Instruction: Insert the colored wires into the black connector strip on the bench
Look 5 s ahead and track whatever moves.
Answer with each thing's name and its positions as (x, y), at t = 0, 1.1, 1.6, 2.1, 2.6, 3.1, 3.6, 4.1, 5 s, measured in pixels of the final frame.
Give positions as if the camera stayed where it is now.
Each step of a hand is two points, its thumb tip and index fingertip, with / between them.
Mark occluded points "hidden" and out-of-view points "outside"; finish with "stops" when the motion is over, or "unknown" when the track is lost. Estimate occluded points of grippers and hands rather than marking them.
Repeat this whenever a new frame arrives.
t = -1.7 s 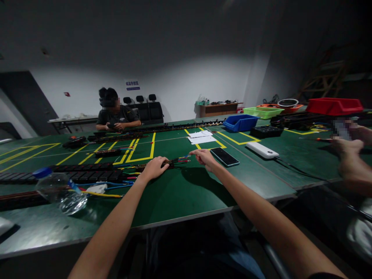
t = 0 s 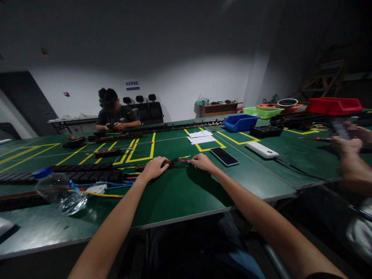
right hand: (191, 161)/(193, 167) (191, 161)/(194, 166) (191, 154)/(191, 158) (192, 158)/(193, 163) (192, 156)/(191, 160) (193, 158)/(191, 158) (193, 162)/(190, 159) (190, 158)/(190, 161) (192, 159)/(190, 157)

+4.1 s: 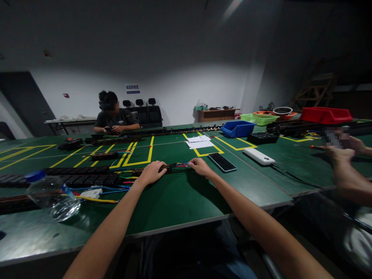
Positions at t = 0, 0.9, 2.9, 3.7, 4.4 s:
right hand: (189, 163)/(188, 166) (190, 164)/(188, 162) (191, 161)/(185, 156) (190, 162)/(190, 165) (189, 161)/(190, 164)

